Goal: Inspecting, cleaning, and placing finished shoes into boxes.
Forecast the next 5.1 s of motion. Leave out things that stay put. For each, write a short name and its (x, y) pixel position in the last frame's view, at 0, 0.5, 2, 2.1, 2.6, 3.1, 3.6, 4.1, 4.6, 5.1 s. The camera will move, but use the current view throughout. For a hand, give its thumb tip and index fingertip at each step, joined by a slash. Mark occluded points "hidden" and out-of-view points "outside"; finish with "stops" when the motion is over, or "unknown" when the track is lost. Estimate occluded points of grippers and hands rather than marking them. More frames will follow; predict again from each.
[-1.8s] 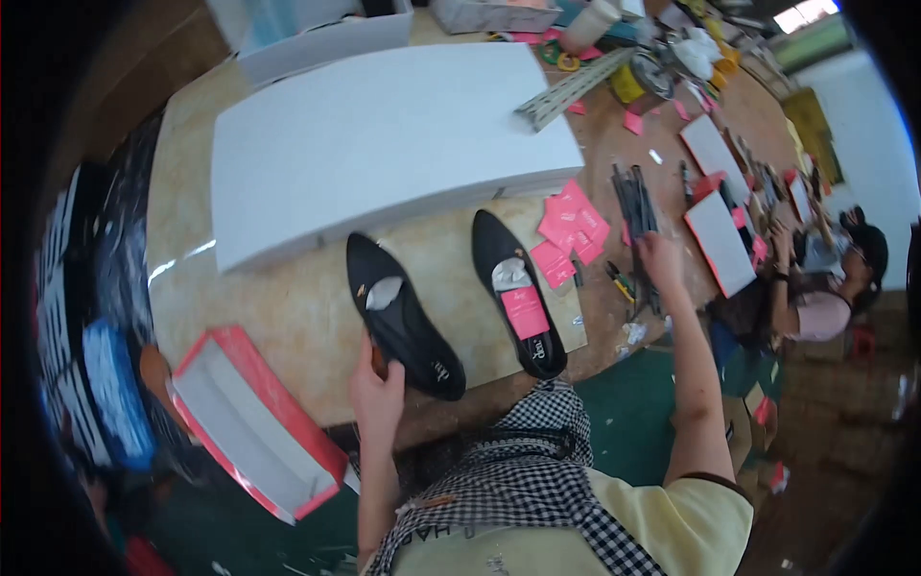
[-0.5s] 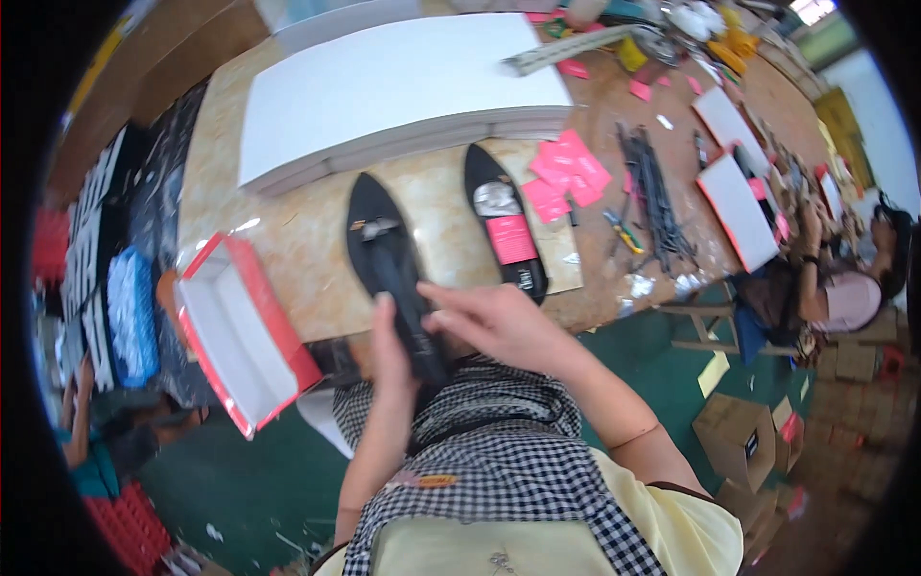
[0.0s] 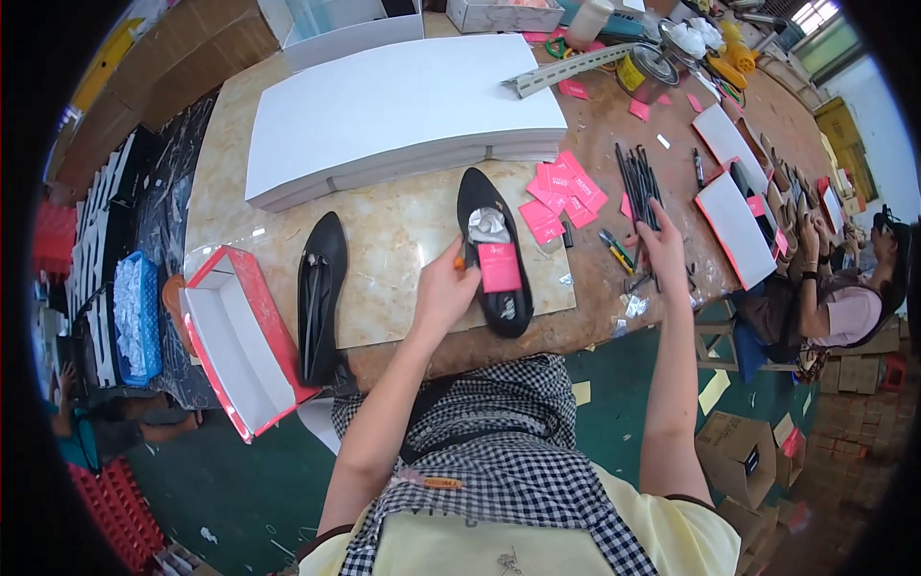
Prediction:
black pointed flat shoe: (321, 295) (321, 295) (346, 283) (291, 285) (233, 345) (232, 332) (163, 180) hidden hidden hidden
black pointed flat shoe with pink tag: (494, 252) (423, 274) (402, 294) (356, 287) (248, 318) (254, 301) (189, 179) hidden hidden hidden
red and white shoe box: (245, 340) (245, 340) (245, 340) (245, 340) (245, 340) (227, 341) (163, 191) (204, 122) stops
black plastic shoe stick: (312, 310) (312, 310) (334, 286) (317, 298) (245, 353) (243, 344) hidden hidden hidden hidden
black plastic shoe stick: (643, 216) (595, 250) (425, 277) (389, 268) (260, 336) (260, 327) hidden hidden hidden hidden
red and white shoe box: (738, 226) (738, 226) (738, 226) (738, 226) (738, 226) (738, 226) (738, 226) (738, 226) (723, 202) (431, 255)
black pointed flat shoe with pink tag: hidden hidden hidden hidden hidden hidden (755, 200) (755, 200) (752, 190) (478, 215)
left hand: (479, 270)/(461, 238) (397, 290)/(453, 295) (337, 342)/(320, 331) (290, 359)/(274, 352) (283, 441)/(295, 435) (243, 413)/(258, 390) (140, 231)/(156, 230) (174, 207)/(183, 200) (348, 223)/(367, 216) (378, 285)/(377, 270)
right hand: (641, 225)/(644, 210) (576, 261)/(573, 259) (410, 318)/(407, 291) (368, 323)/(363, 290) (358, 328)/(343, 296) (424, 323)/(407, 302) (406, 329)/(392, 306) (595, 241)/(595, 220) (745, 233)/(752, 240) (488, 337)/(499, 328)

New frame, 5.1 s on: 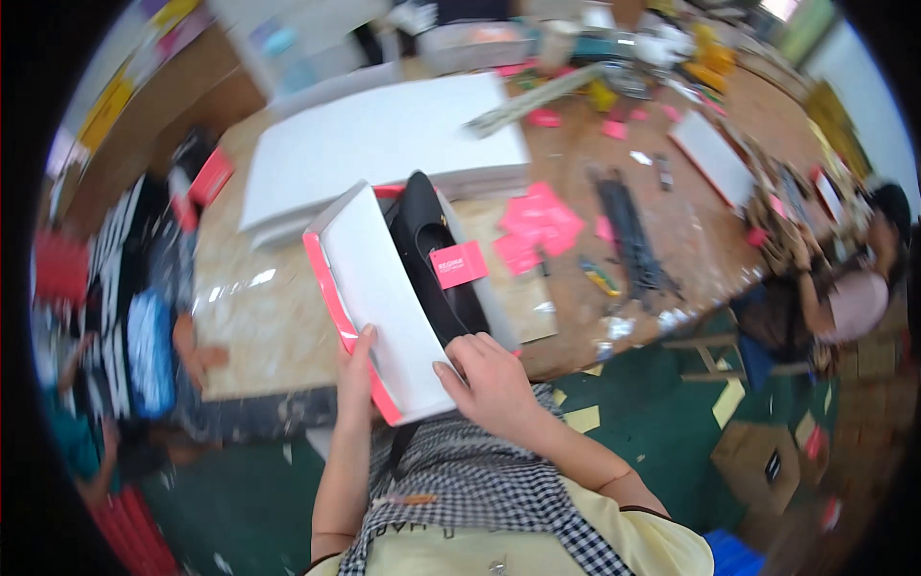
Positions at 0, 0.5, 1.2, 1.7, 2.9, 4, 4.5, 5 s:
red and white shoe box: (407, 300) (316, 345) (272, 329) stops
black pointed flat shoe with pink tag: (440, 259) (362, 279) (430, 298) stops
black pointed flat shoe: hidden (335, 329) (335, 329) (335, 329) (335, 329) (331, 320) (282, 316) (393, 325)
white stuffing paper: hidden (289, 196) (355, 149) (475, 382) (415, 274) stops
white stuffing paper: hidden hidden hidden (361, 152) (361, 152) (457, 268) (405, 371) (429, 344)
left hand: (358, 331)/(360, 317) (259, 393)/(243, 380) (377, 157)/(363, 139) (448, 378)/(438, 349) (427, 191)/(406, 174) (370, 373)/(356, 362) (284, 358)/(281, 361) (454, 392)/(442, 391)
right hand: (450, 371)/(461, 362) (394, 311)/(397, 296) (502, 374)/(495, 342) (476, 359)/(472, 309) (470, 305)/(467, 276) (461, 289)/(450, 266) (417, 371)/(407, 344) (450, 340)/(437, 321)

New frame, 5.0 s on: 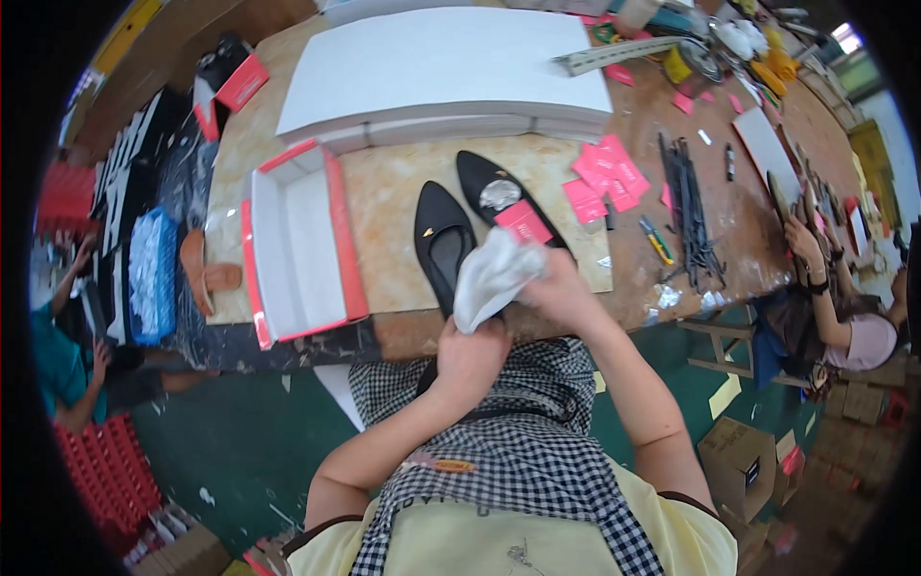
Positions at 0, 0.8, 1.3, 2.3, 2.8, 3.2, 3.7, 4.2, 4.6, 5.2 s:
red and white shoe box: (302, 245) (302, 245) (302, 245) (302, 245) (302, 245) (302, 245) (302, 245) (302, 245) (302, 245) (270, 261)
black pointed flat shoe with pink tag: (511, 213) (511, 213) (511, 213) (511, 213) (517, 229) (464, 230) (475, 241) (458, 264) (301, 221) (282, 239)
black pointed flat shoe: (446, 252) (467, 264) (441, 263) (428, 253) (393, 248) (393, 248) (393, 248) (397, 240) (256, 213) (256, 237)
white stuffing paper: (499, 194) (499, 194) (499, 194) (499, 194) (512, 196) (462, 191) (471, 205) (471, 229) (300, 176) hidden
white stuffing paper: (494, 278) (458, 234) (439, 223) (423, 205) (404, 208) (404, 208) (404, 208) (413, 206) hidden hidden
black plastic shoe stick: hidden hidden (675, 184) (440, 264) (385, 258) (385, 258) (385, 258) (309, 229) (254, 207) (263, 248)
black plastic shoe stick: hidden hidden hidden hidden (682, 197) (510, 249) (487, 238) (455, 274) (301, 235) (272, 249)
left hand: (503, 334)/(490, 331) (458, 319)/(438, 290) (414, 282)/(453, 278) (410, 264)/(434, 263) (498, 232)/(466, 204) (448, 240)/(484, 249) (459, 268)/(492, 256) (432, 271)/(426, 255) (281, 240)/(271, 226) (310, 336)/(249, 311)
right hand: (515, 277)/(503, 255) (589, 216)/(594, 193) (659, 220)/(664, 206) (500, 277)/(500, 254) (672, 206)/(678, 207) (541, 298)/(535, 269) (500, 274)/(501, 245) (559, 259)/(549, 246) (553, 262)/(545, 250) (548, 263)/(541, 253)

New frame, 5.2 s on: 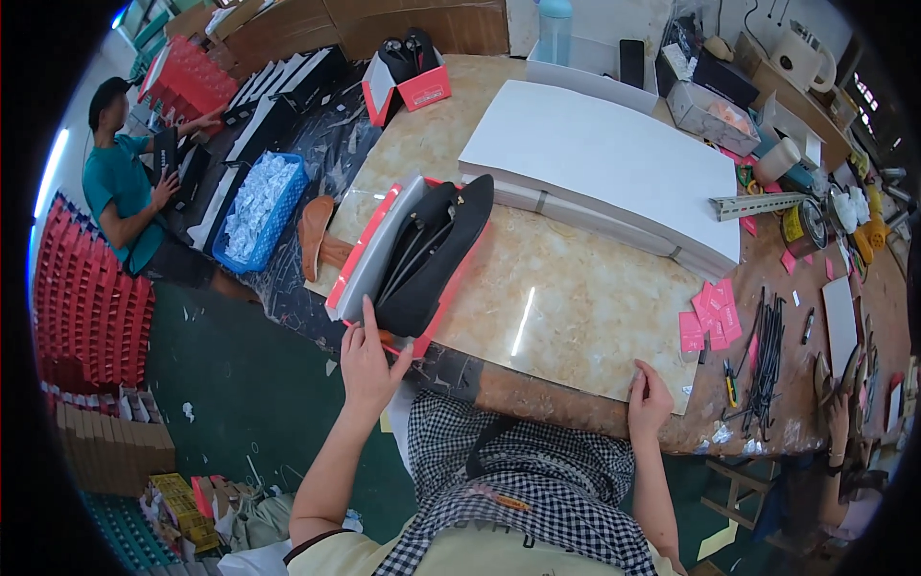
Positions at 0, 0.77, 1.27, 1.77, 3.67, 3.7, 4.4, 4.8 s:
red and white shoe box: (400, 264) (429, 277) (393, 175) (402, 145) stops
black pointed flat shoe with pink tag: (439, 256) (469, 264) (404, 158) hidden (427, 130) stops
black pointed flat shoe: (414, 242) hidden hidden hidden (410, 129) stops
red and white shoe box: (840, 324) (840, 324) (840, 324) (840, 324) (529, 328) (518, 334) (486, 318) (453, 305)
tan pointed flat shoe: hidden hidden hidden hidden (608, 314) (588, 312) (648, 318) (648, 318)
tan pointed flat shoe with pink tag: hidden hidden hidden hidden hidden hidden (537, 328) (645, 339)
left hand: (418, 351)/(372, 302) (418, 355)/(389, 328) (382, 248)/(368, 220) (538, 239)/(550, 219) (473, 311)/(473, 279) (461, 323)/(458, 284) (406, 321)/(397, 276) (366, 304)/(350, 266)
right hand: (643, 374)/(641, 364) (628, 373)/(630, 363) (646, 387)/(641, 371) (797, 538)/(792, 547) (558, 447)/(554, 397) (561, 428)/(561, 380) (584, 373)/(590, 347) (736, 356)/(723, 343)

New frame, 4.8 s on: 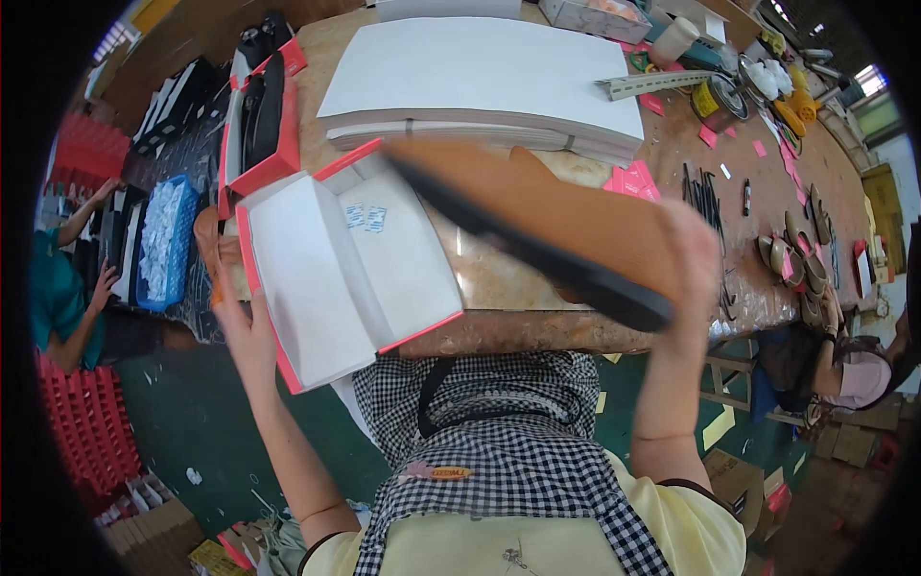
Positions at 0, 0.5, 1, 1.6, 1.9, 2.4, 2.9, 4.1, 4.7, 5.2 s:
tan pointed flat shoe: (530, 166) (517, 235) (493, 242) (493, 242) (493, 242) (493, 242) (493, 242) (490, 232) (540, 217) (514, 218)
tan pointed flat shoe with pink tag: (532, 230) (591, 260) (567, 250) (567, 250) (557, 239) (562, 254) (567, 262) stops
white stuffing paper: hidden (501, 69) (496, 69) (561, 276) (588, 255) (548, 223) (558, 227) stops
white stuffing paper: hidden hidden hidden (491, 79) (491, 79) (491, 79) (486, 80) (478, 227) (535, 207) (508, 177)
left hand: (260, 289)/(237, 258) (538, 325)/(531, 308) (517, 83)/(507, 60) (548, 249)/(544, 225) (591, 302)/(574, 276) (581, 343)/(567, 312) (481, 81)/(473, 53) (544, 332)/(531, 324) (527, 267)/(508, 235) (487, 229)/(526, 234)
right hand: (654, 226)/(635, 215) (575, 325)/(579, 315) (593, 319)/(602, 284) (574, 326)/(605, 251) (590, 270)/(590, 242) (539, 228)/(555, 195) (598, 286)/(597, 268) (482, 231)/(482, 215) (555, 214)/(563, 175) (683, 218)/(691, 214)

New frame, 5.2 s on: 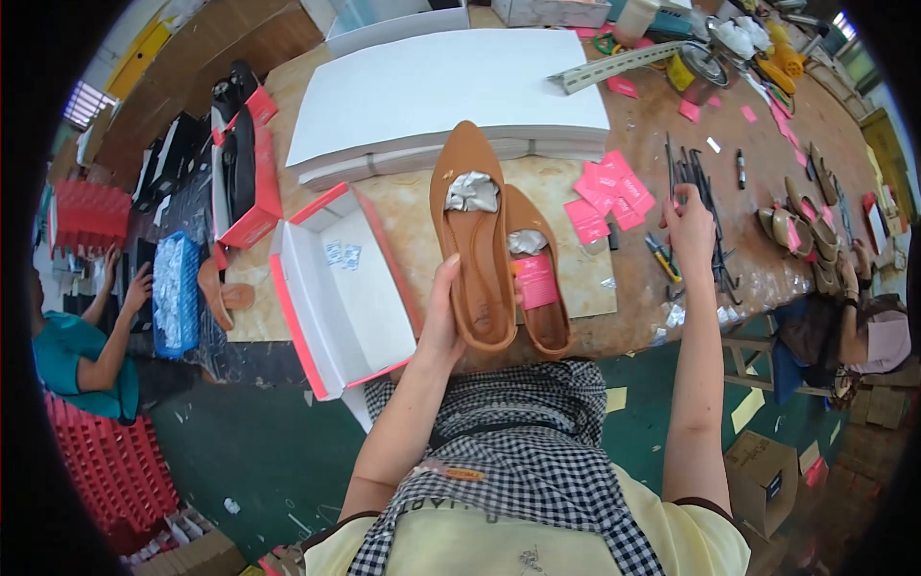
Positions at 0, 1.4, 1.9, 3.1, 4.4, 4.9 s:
tan pointed flat shoe: (473, 238) (399, 264) (399, 264) (399, 264) (399, 264) (407, 242)
tan pointed flat shoe with pink tag: (535, 274) (539, 267) (529, 273) (449, 236) (491, 273) (470, 286)
white stuffing paper: (527, 242) (537, 235) (535, 231) (440, 199) (486, 237) (465, 234)
white stuffing paper: (472, 193) (412, 217) (412, 217) (412, 217) (412, 217) (419, 213)
black plastic shoe stick: (673, 187) (406, 266) (406, 266) (406, 266) (406, 266) (415, 241)
black plastic shoe stick: hidden hidden (738, 205) (502, 254) (492, 284) (456, 260)
left hand: (448, 253)/(494, 249) (540, 273)/(510, 238) (516, 257)/(563, 280) (419, 245)/(475, 240) (465, 289)/(428, 249) (443, 284)/(426, 273)
right hand: (666, 202)/(676, 196) (686, 217)/(696, 218) (736, 191)/(733, 190) (536, 296)/(526, 264) (514, 294)/(517, 253) (556, 280)/(547, 257)

